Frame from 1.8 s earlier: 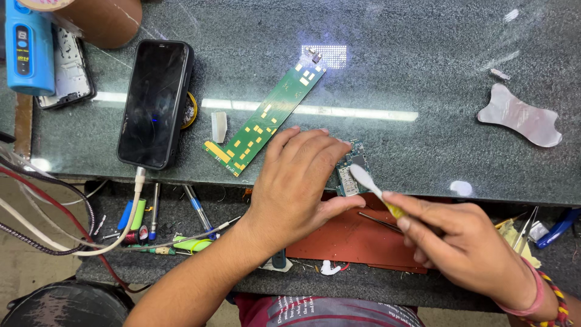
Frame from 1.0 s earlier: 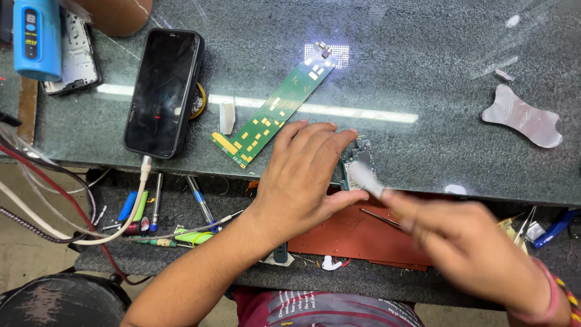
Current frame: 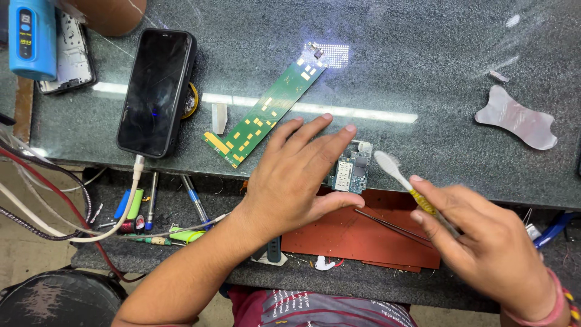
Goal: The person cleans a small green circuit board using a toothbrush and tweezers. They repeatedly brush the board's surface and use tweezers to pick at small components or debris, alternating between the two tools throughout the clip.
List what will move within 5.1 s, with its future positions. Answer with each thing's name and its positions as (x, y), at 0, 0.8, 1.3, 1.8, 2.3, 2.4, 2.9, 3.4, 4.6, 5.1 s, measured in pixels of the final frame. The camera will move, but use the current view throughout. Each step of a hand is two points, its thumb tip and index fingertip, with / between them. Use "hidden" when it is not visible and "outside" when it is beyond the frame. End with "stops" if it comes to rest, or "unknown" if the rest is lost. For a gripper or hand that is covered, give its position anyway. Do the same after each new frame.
small green circuit board: (351, 167) (351, 167) (351, 169) (355, 163) (356, 164) (358, 165) (358, 167) (361, 173) stops
white and yellow toothbrush: (424, 202) (415, 191) (407, 198) (385, 258) (378, 251) stops
metal tweezers: (399, 229) (399, 229) (399, 229) (399, 229) (391, 227) (396, 228) (412, 254) (480, 218) (423, 209) (418, 206)
left hand: (361, 204)/(350, 127) (360, 203)/(352, 131) (358, 201)/(352, 128) (337, 188)/(354, 127) (346, 184)/(352, 146) (346, 184)/(352, 149) (346, 188)/(357, 160) (355, 205)/(365, 177) (347, 192)/(358, 178) (347, 192)/(356, 177)
right hand: (422, 216)/(425, 177) (410, 214)/(398, 178) (417, 216)/(402, 181) (399, 269)/(373, 255) (406, 243)/(398, 235) (404, 244)/(408, 233) (421, 270)/(421, 261) (431, 203)/(455, 211) (387, 199)/(400, 197) (385, 196)/(399, 194)

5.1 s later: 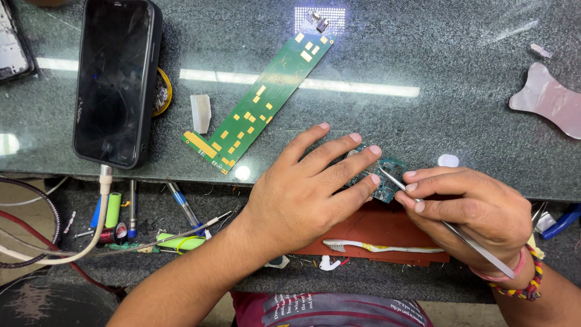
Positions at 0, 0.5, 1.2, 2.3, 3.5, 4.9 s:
small green circuit board: (378, 174) (378, 175) (378, 177) (379, 167) (376, 161) (376, 157)
white and yellow toothbrush: (385, 249) (385, 249) (385, 249) (394, 266) (412, 191) (408, 205)
metal tweezers: (447, 223) (445, 224) (461, 221) (377, 270) stops
left hand: (358, 198)/(369, 180) (358, 198)/(370, 181) (360, 201)/(369, 182) (374, 205)/(361, 178) (379, 203)/(364, 176) (379, 199)/(364, 171)
right hand: (400, 200)/(419, 201) (398, 202)/(417, 202) (418, 199)/(443, 207) (405, 277)/(403, 262) (426, 225)/(415, 199) (426, 236)/(414, 201)

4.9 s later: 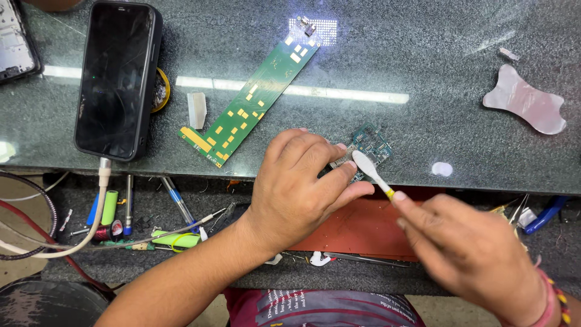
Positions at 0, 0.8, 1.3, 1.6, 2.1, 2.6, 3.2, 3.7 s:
small green circuit board: (364, 153) (372, 133) (369, 153) (370, 157) (370, 154) (363, 153) stops
white and yellow toothbrush: (396, 199) (423, 183) (420, 205) (439, 227) (401, 190) (407, 203) (405, 185) (426, 178)
left hand: (368, 192)/(353, 166) (372, 194)/(353, 162) (368, 188)/(362, 169) (374, 196)/(364, 173) stops
right hand: (413, 229)/(401, 194) (428, 207)/(422, 176) (433, 235)/(420, 199) (455, 250)/(435, 216) (416, 221)/(406, 189) (414, 232)/(403, 192) (419, 223)/(413, 191) (428, 202)/(430, 167)

